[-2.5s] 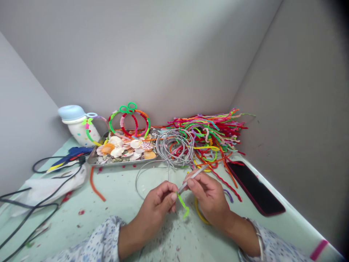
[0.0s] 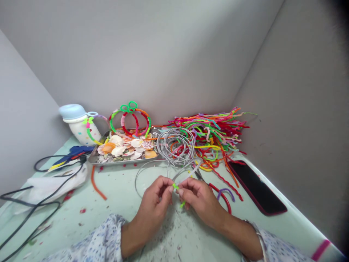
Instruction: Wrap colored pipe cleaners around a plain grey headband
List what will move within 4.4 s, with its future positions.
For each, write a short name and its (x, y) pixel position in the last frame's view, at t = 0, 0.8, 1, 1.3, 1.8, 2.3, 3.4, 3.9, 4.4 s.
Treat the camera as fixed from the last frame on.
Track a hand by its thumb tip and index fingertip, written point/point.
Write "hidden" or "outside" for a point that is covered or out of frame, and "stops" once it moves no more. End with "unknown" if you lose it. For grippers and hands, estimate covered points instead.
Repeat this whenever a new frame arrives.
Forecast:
lime green pipe cleaner: (177, 189) (182, 197) (184, 199) (186, 203) (184, 206) (179, 196) (175, 192) (168, 184) (171, 185)
left hand: (173, 187)/(175, 190) (176, 189)/(178, 193) (179, 192)/(179, 196) (182, 196)/(181, 200) (180, 201)/(184, 203) (176, 194)/(175, 193) (176, 191)/(172, 193) (178, 190)/(169, 193) (181, 190)/(172, 193)
right hand: (177, 190)/(177, 193) (189, 176)/(187, 186) (189, 177)/(188, 188) (188, 178)/(188, 189) (188, 180)/(188, 190) (189, 178)/(187, 188) (187, 181)/(187, 190) (186, 182)/(187, 191) (186, 180)/(186, 187)

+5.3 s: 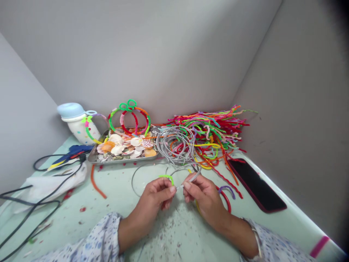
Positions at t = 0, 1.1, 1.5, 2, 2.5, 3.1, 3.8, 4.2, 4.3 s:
lime green pipe cleaner: (168, 177) (172, 180) (172, 173) (172, 171) (173, 171) (176, 176) (177, 176) (178, 186) (178, 187)
left hand: (178, 187)/(173, 191) (174, 186)/(171, 181) (172, 185)/(176, 183) (171, 184)/(177, 180) (171, 184)/(177, 181) (173, 184)/(176, 183) (172, 183)/(175, 183) (173, 183)/(176, 188) (173, 183)/(176, 188)

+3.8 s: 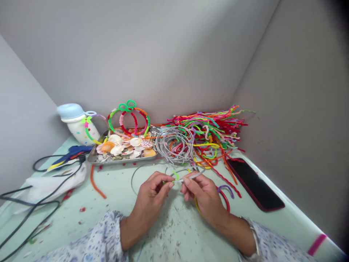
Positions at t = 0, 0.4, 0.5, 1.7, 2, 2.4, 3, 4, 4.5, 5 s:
lime green pipe cleaner: (176, 176) (177, 186) (177, 186) (174, 189) (178, 190) (179, 193) (174, 189) (173, 188) (174, 187) (175, 185)
left hand: (171, 183)/(174, 182) (172, 183)/(175, 187) (172, 183)/(175, 188) (177, 190)/(177, 192) (174, 187)/(176, 194) (175, 187)/(177, 195) (176, 193)/(175, 194) (175, 188)/(174, 192) (178, 191)/(173, 194) (177, 186)/(174, 191)

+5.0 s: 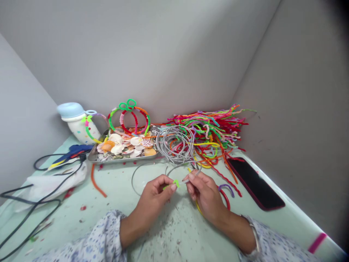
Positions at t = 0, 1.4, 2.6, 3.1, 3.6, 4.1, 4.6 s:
lime green pipe cleaner: (175, 183) (172, 180) (178, 174) (177, 175) (178, 175) (167, 182) (174, 182)
left hand: (177, 185)/(174, 190) (171, 184)/(176, 183) (171, 183)/(178, 180) (171, 183)/(175, 179) (170, 182)/(175, 181) (170, 182)/(174, 182) (169, 180)/(173, 184)

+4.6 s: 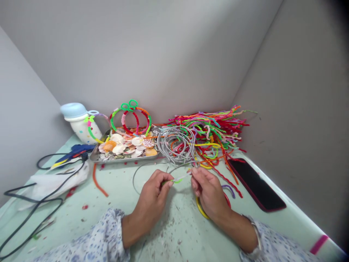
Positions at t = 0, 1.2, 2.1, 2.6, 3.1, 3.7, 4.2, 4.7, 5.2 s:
lime green pipe cleaner: (176, 182) (174, 189) (171, 186) (175, 183) (175, 185) (177, 180) (178, 180) (177, 179) (174, 185)
plain grey headband: (179, 178) (180, 184) stops
left hand: (171, 181)/(174, 184) (177, 192)/(173, 192) (171, 185)/(172, 187) (178, 186)/(172, 191) (181, 188)/(177, 189) (179, 185)/(174, 196) (176, 185)/(175, 190) (177, 182)/(174, 190) (172, 188)/(176, 188)
right hand: (192, 168)/(195, 184) (191, 170)/(194, 182) (190, 170)/(194, 182) (190, 168)/(194, 180) (190, 172)/(186, 180) stops

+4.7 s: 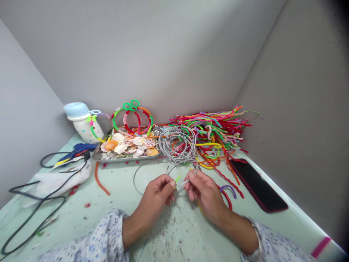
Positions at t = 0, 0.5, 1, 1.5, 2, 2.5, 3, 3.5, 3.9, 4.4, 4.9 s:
lime green pipe cleaner: (178, 179) (175, 184) (177, 181) (179, 179) (179, 179) (180, 179) (183, 185) (182, 193) (182, 189) (182, 193) (182, 192)
left hand: (178, 182)/(175, 189) (174, 187)/(178, 187) (175, 187)/(179, 185) (175, 186)/(179, 183) (175, 186)/(178, 183) (175, 186)/(178, 184) (175, 185)/(179, 186) (176, 187)/(178, 193) (176, 183)/(179, 188) (179, 186)/(181, 192) (181, 184)/(181, 193)

